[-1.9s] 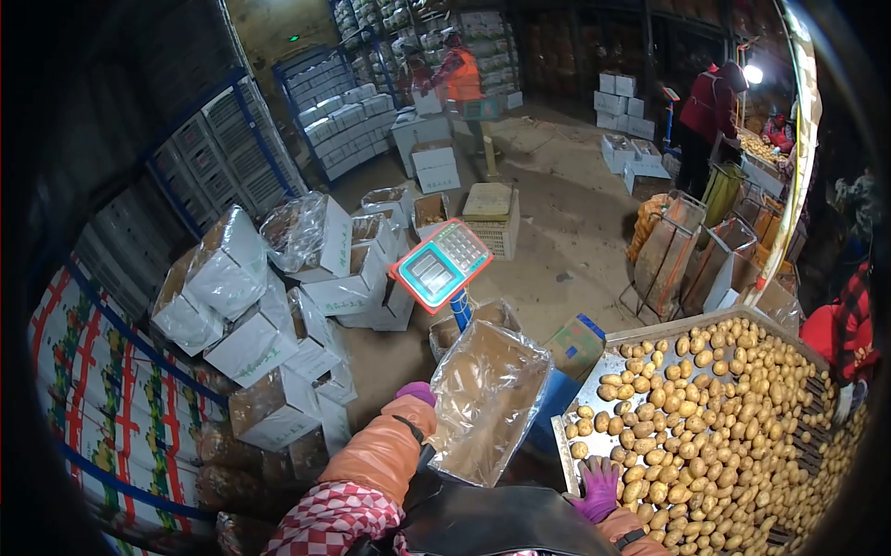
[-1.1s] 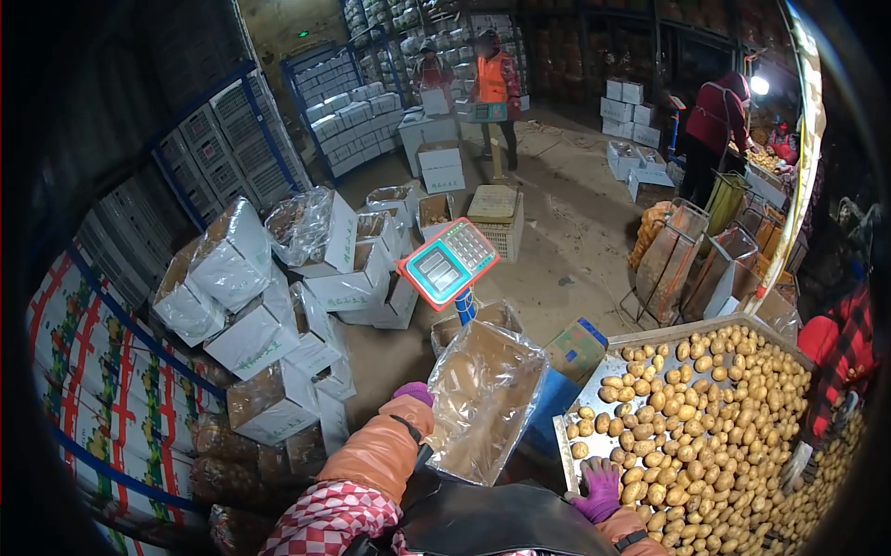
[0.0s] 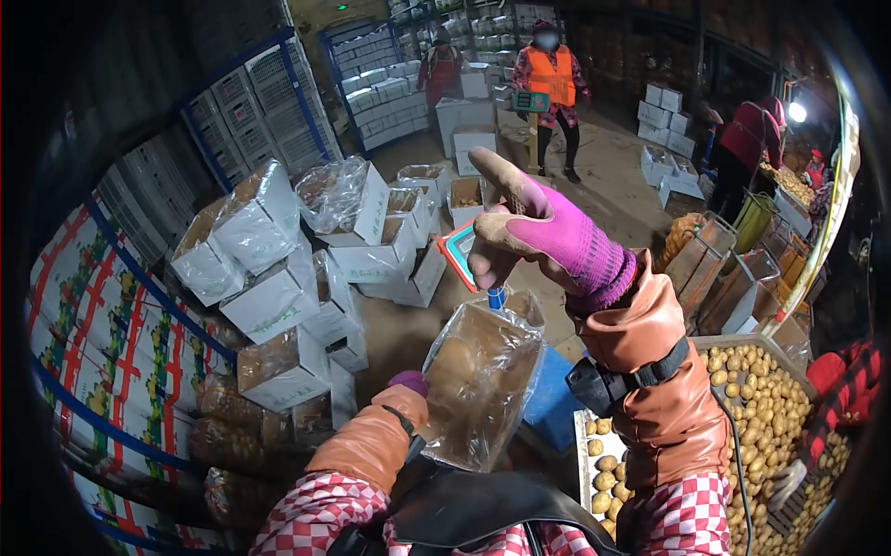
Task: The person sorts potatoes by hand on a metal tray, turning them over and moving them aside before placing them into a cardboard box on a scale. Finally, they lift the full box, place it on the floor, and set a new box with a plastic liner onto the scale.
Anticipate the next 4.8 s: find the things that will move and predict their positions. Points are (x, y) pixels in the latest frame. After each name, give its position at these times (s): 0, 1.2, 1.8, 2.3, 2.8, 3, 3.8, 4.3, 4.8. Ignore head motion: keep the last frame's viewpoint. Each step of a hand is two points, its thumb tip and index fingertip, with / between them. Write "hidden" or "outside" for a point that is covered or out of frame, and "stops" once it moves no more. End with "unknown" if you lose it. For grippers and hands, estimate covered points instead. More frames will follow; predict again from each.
cardboard box with plastic liner: (479, 385) (478, 382) (507, 389) (536, 372) (553, 368) (562, 368) (579, 378) stops
left hand: (445, 391)/(437, 380) (453, 389)/(446, 377) (455, 392)/(448, 379) (481, 371)/(475, 358) (509, 369)/(504, 358) (523, 378)/(518, 368) (543, 399)/(539, 389) (544, 404)/(540, 395) (534, 404)/(532, 394)
right hand: (485, 222)/(474, 163) (576, 218)/(502, 215) (613, 300)/(561, 283) (578, 484)/(596, 452) (577, 507)/(610, 484) (571, 511)/(606, 496) stops

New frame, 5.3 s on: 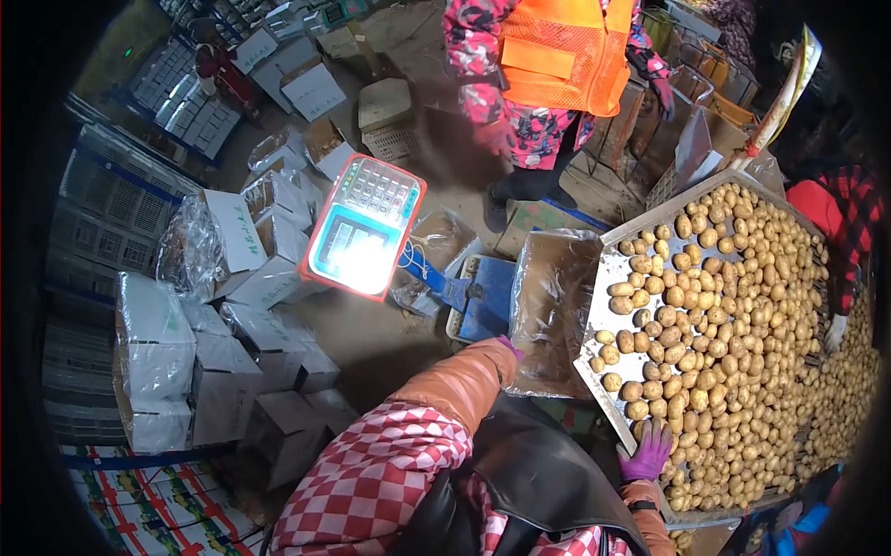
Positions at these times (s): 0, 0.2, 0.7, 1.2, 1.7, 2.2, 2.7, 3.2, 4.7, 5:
cardboard box with plastic liner: (555, 313) (550, 316) (551, 312) (550, 314) (599, 300) stops
left hand: (522, 358)/(513, 344) (518, 358)/(510, 344) (512, 360)/(503, 346) (521, 333)/(509, 312) (623, 363)/(631, 337) (670, 420)/(685, 407) (641, 384)/(656, 371) (687, 419)/(696, 412) (700, 462)/(719, 464) (694, 434)/(711, 434)
right hand: (620, 451)/(649, 422) (619, 450)/(646, 424) (619, 450)/(647, 424) (624, 455)/(650, 425) (660, 458)/(664, 443) (680, 461)/(684, 450) (664, 432)/(667, 417) (704, 543)/(702, 532) (691, 505)/(682, 493) (717, 474)/(735, 464)

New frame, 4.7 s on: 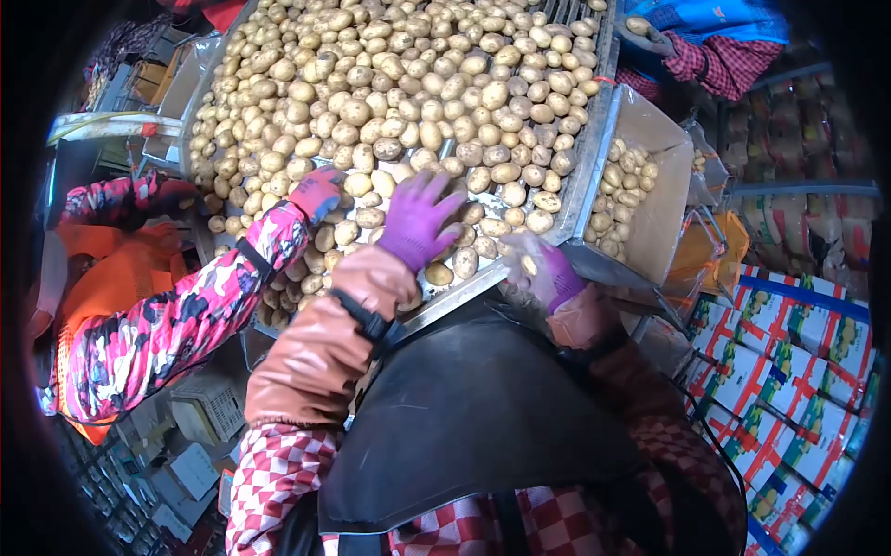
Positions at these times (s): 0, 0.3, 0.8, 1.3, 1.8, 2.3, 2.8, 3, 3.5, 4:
small yellow potato: hidden hidden (472, 141) (536, 171) hidden hidden hidden hidden hidden hidden
left hand: (454, 226)/(463, 191) (422, 222)/(426, 194) (351, 301)/(333, 277) (350, 295)/(330, 272) (442, 235)/(442, 194) (330, 271)/(317, 249) (339, 317)/(331, 305) (326, 323)/(317, 309) (290, 273)/(277, 261) (305, 292)/(288, 283)
right hand: (523, 238)/(504, 243) (504, 163)/(495, 132) (497, 173)/(482, 162) (518, 148)/(502, 152) (589, 290)/(579, 281) (636, 300)/(624, 293) (431, 237)/(423, 238) (392, 248)/(386, 241) (382, 256)/(365, 247) (359, 245)/(352, 242)

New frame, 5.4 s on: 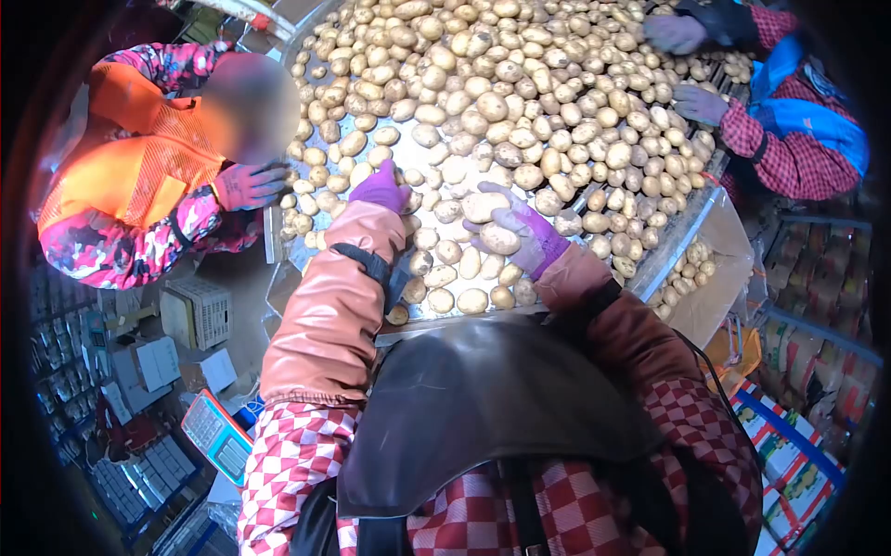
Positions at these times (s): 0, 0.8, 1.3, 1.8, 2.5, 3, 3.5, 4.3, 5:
pair of pale potatoes: (491, 222) (692, 316) hidden hidden hidden hidden hidden hidden hidden
large oval potato: hidden (654, 290) (716, 369) hidden hidden hidden hidden hidden hidden
left hand: (405, 192)/(391, 170) (646, 305)/(644, 265) (482, 246)/(479, 227) (485, 288)/(480, 259) (435, 318)/(439, 291) (373, 296)/(369, 281) (363, 290)/(353, 269) (415, 314)/(406, 290) (388, 290)/(383, 270)
right hand: (497, 208)/(477, 191) (700, 311)/(696, 303) (724, 370)/(718, 361) (719, 291)/(711, 274) (454, 242)/(453, 231) (508, 269)/(508, 238) (516, 241)/(523, 211) (493, 266)/(487, 243) (481, 302)/(472, 291)

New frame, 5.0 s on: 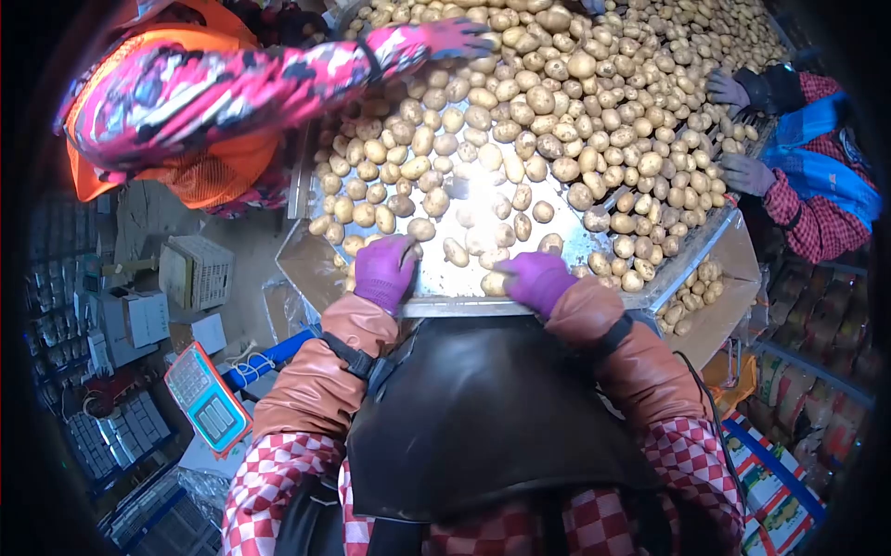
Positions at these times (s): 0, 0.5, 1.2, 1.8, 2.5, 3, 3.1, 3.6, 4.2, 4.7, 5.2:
handful of yellow potatoes: (494, 275) (489, 279) (698, 306) hidden hidden hidden hidden hidden hidden hidden hidden
small yellow potato: hidden hidden hidden hidden hidden (495, 235) (517, 239) (564, 253) (619, 272) (670, 322) (715, 355)
round yellow potato: hidden hidden hidden hidden hidden hidden hidden (420, 185) (617, 248) (681, 307) (724, 337)
large round potato: hidden hidden hidden hidden hidden hidden hidden hidden hidden (501, 231) (570, 266)
left hand: (415, 257)/(413, 237) (450, 211)/(436, 187) (479, 213)/(476, 195) (363, 243)/(361, 224) (427, 212)/(424, 201) (452, 213)/(446, 193) (423, 175)/(414, 158) (434, 197)/(418, 179) (460, 173)/(453, 154) (501, 243)/(511, 211) (566, 279)/(581, 250)
right hand: (509, 282)/(499, 270) (510, 298)/(500, 278) (706, 306)/(699, 285) (548, 171)/(546, 147) (492, 245)/(485, 230) (500, 231)/(483, 219) (506, 221)/(488, 220) (512, 229)/(494, 196) (639, 242)/(609, 232) (697, 318)/(688, 294) (738, 340)/(723, 333)

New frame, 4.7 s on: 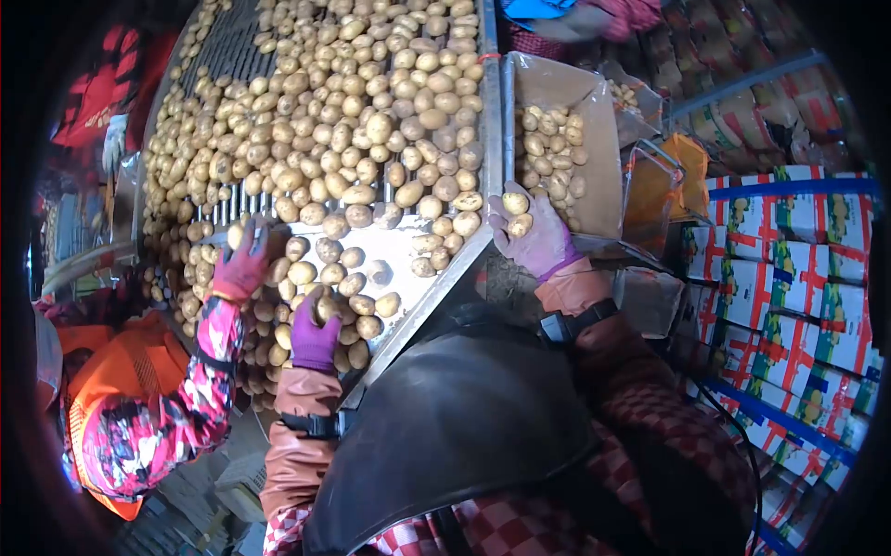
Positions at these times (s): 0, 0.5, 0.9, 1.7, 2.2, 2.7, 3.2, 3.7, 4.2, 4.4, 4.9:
small yellow potato: (519, 225) (609, 193) (619, 177) hidden hidden hidden hidden hidden hidden hidden hidden
round yellow potato: (515, 203) (600, 170) hidden hidden hidden hidden hidden hidden hidden hidden hidden
large round potato: (327, 309) (386, 284) (395, 263) (475, 230) hidden hidden hidden hidden hidden hidden hidden
brownish oval potato: hidden hidden hidden hidden hidden hidden hidden hidden (266, 305) (341, 292) (463, 219)
left hand: (336, 315)/(319, 289) (391, 296)/(384, 261) (401, 282)/(388, 241) (401, 289)/(421, 276) (323, 375)/(291, 356) (291, 392)/(280, 386) (302, 359)/(275, 344) (285, 370)/(266, 365) (269, 310)/(262, 304) (241, 302)/(231, 296) (324, 315)/(301, 292)
right hand: (541, 193)/(510, 186) (616, 157)/(596, 167) (617, 165)/(607, 158) (471, 249)/(464, 214) (389, 245)/(384, 229) (335, 315)/(309, 286) (345, 321)/(323, 306) (343, 253)/(322, 234) (332, 299)/(323, 287) (335, 295)/(325, 283) (462, 196)/(441, 201)

